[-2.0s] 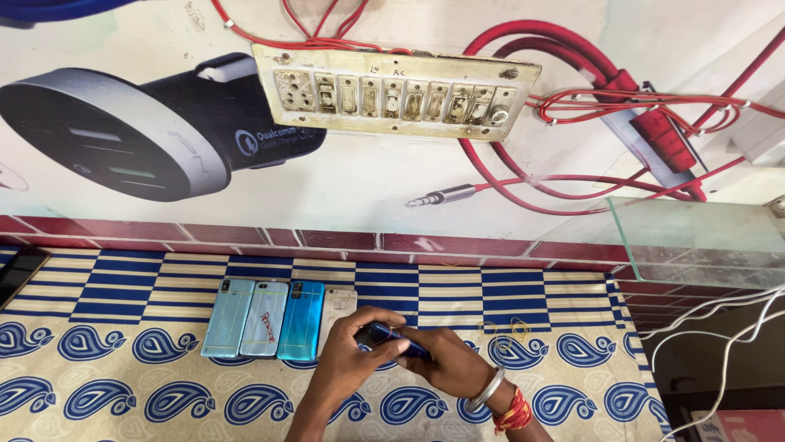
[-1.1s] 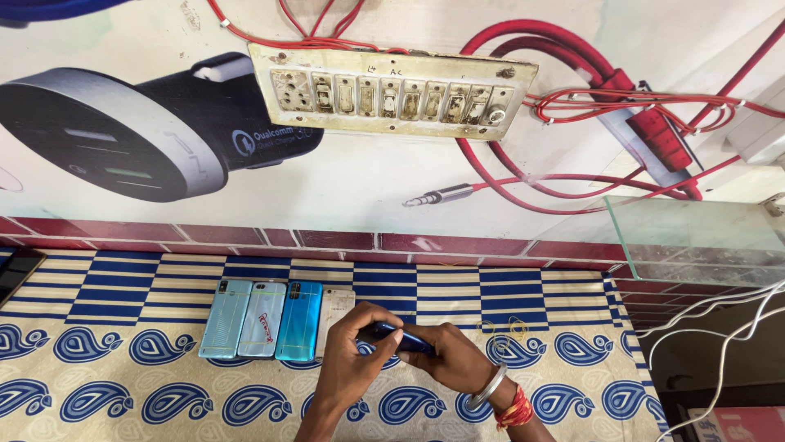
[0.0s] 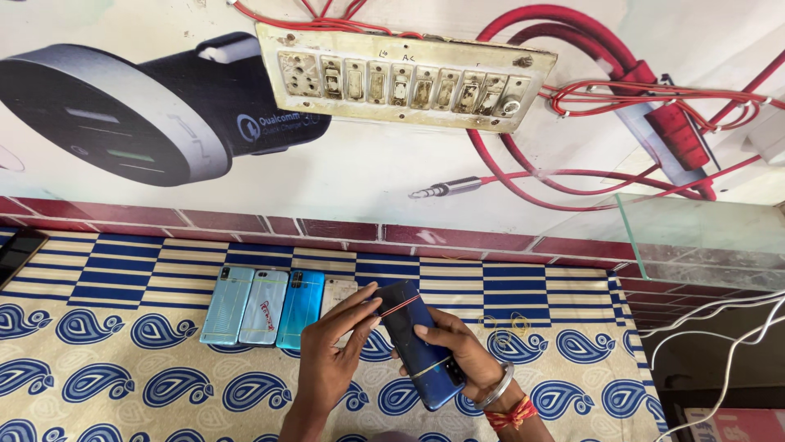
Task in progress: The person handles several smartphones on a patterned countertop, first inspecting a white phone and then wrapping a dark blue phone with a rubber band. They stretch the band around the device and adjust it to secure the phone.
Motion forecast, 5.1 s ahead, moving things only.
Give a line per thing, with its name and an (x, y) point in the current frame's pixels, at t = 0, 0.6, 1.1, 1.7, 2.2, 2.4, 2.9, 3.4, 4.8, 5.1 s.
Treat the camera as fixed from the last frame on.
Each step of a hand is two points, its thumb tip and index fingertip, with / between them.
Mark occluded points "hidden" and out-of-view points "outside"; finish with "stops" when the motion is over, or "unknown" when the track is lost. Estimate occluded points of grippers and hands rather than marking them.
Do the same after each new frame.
left hand: (376, 322)/(379, 299) (374, 320)/(379, 305) (391, 317)/(384, 289) (380, 327)/(393, 303) (366, 322)/(363, 285) (373, 322)/(372, 291) (378, 321)/(383, 299) (374, 319)/(379, 302) (409, 362)/(410, 345) (424, 373)/(407, 343)
right hand: (418, 327)/(398, 313) (418, 326)/(398, 315) (395, 346)/(388, 316) (399, 351)/(398, 319) (406, 331)/(396, 310) (412, 328)/(397, 319) (417, 329)/(399, 327) (415, 330)/(397, 323) (430, 327)/(413, 326) (426, 331)/(425, 304)

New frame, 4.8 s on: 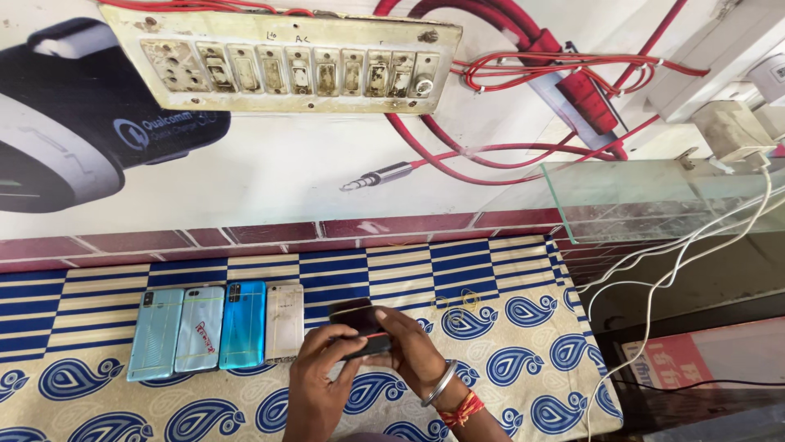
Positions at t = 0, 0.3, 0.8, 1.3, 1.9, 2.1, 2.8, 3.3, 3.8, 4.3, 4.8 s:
dark blue smartphone: (359, 329) (363, 324) (352, 327) (349, 327) (344, 327) (345, 327) (345, 328) (351, 327) (363, 314) (369, 323) (400, 332)
left hand: (364, 357)/(363, 341) (381, 365)/(360, 339) (343, 327)/(338, 328) (340, 324)/(351, 325) (356, 326)/(347, 329) (357, 325)/(349, 329) (359, 325)/(348, 326) (365, 326)/(354, 319) (374, 327)/(357, 312) (382, 338)/(363, 314) (413, 335)/(407, 324)
right hand: (383, 318)/(366, 319) (379, 322)/(376, 295) (369, 355)/(369, 290) (377, 353)/(370, 290) (378, 359)/(365, 295) (377, 356)/(365, 294) (377, 356)/(369, 291) (381, 345)/(378, 291) (389, 335)/(377, 321) (397, 336)/(386, 328) (417, 328)/(410, 324)

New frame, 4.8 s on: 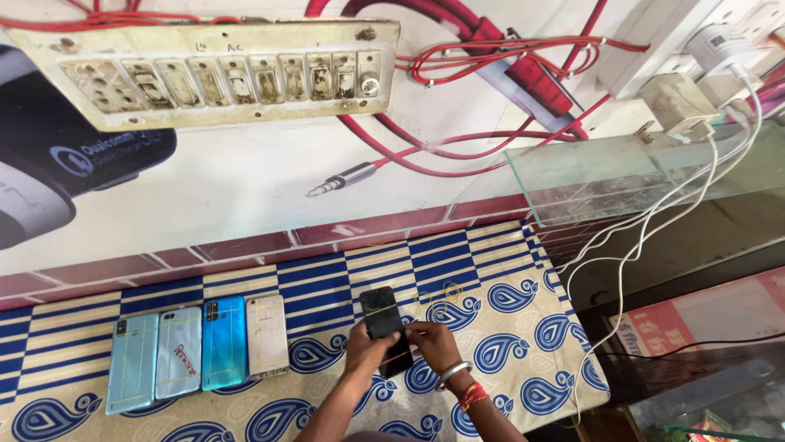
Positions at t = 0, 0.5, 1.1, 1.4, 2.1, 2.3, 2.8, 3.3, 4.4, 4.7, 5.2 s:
dark blue smartphone: (386, 330) (411, 319) (413, 322) (409, 317) (349, 331) (346, 336) (334, 340) (333, 342) (340, 338) stops
yellow rubber band: (453, 291) (453, 291) (439, 299) (432, 303) (368, 321) (366, 321) (355, 352) (347, 331) (351, 309) stops
left hand: (400, 332)/(393, 321) (421, 322)/(415, 308) (419, 323)/(413, 306) (415, 324)/(416, 303) (362, 331)/(356, 321) (357, 335)/(353, 325) (346, 340)/(341, 332) (345, 341)/(339, 333) (310, 328)/(337, 316) (311, 324)/(346, 316) (312, 322)/(355, 316)
right hand: (402, 325)/(396, 321) (424, 308)/(417, 295) (426, 309)/(427, 292) (425, 298)/(430, 296) (368, 321)/(367, 314) (369, 321)/(362, 319) (362, 352)/(361, 353) (352, 322)/(345, 328) (351, 304)/(345, 300) (356, 300)/(348, 295) (359, 303)/(348, 294)

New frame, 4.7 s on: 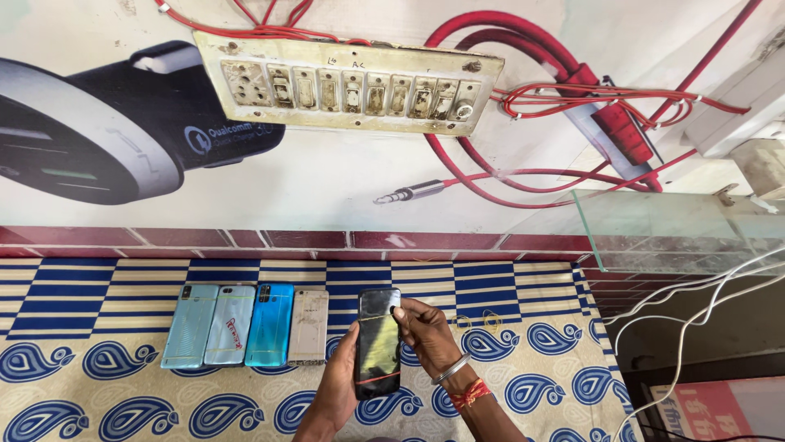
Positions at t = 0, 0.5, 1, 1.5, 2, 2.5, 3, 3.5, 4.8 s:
dark blue smartphone: (378, 343) (379, 344) (378, 346) (376, 347) (370, 351) (365, 351) (365, 351) (363, 344) (365, 340)
yellow rubber band: (396, 314) (400, 318) (400, 320) (401, 321) (402, 325) (394, 323) (390, 316) (374, 312) (371, 310)
left hand: (352, 326)/(384, 325) (356, 324)/(395, 326) (356, 323)/(396, 337) (353, 327)/(395, 332) (337, 329)/(378, 333) (331, 327)/(384, 332) (333, 326)/(387, 335) (331, 321)/(382, 321) (329, 315)/(385, 318)
right hand: (396, 311)/(389, 305) (399, 314)/(390, 304) (400, 315)/(390, 302) (398, 316)/(388, 299) (394, 333)/(385, 298) (388, 334)/(379, 296) (394, 314)/(377, 301) (389, 321)/(387, 310) (389, 320)/(388, 311)

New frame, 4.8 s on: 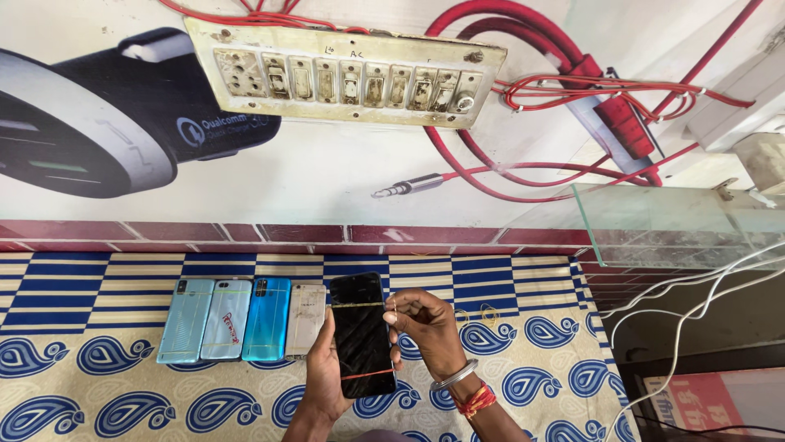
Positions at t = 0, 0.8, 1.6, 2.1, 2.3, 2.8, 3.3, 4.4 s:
yellow rubber band: (369, 304) (368, 305) (368, 307) (370, 307) (373, 306) (373, 308) (375, 303) (380, 291)
left hand: (327, 310)/(382, 313) (325, 309)/(382, 313) (329, 312)/(387, 316) (332, 303)/(387, 307) (335, 308)/(392, 308) (335, 313)/(379, 314) (339, 301)/(389, 308) (370, 300)/(376, 305)
right hand: (387, 315)/(386, 305) (387, 314)/(385, 306) (390, 317)/(390, 308) (393, 315)/(392, 306) (396, 314)/(394, 306) (393, 313)/(394, 304) (396, 309)/(393, 300) (383, 332)/(374, 306)

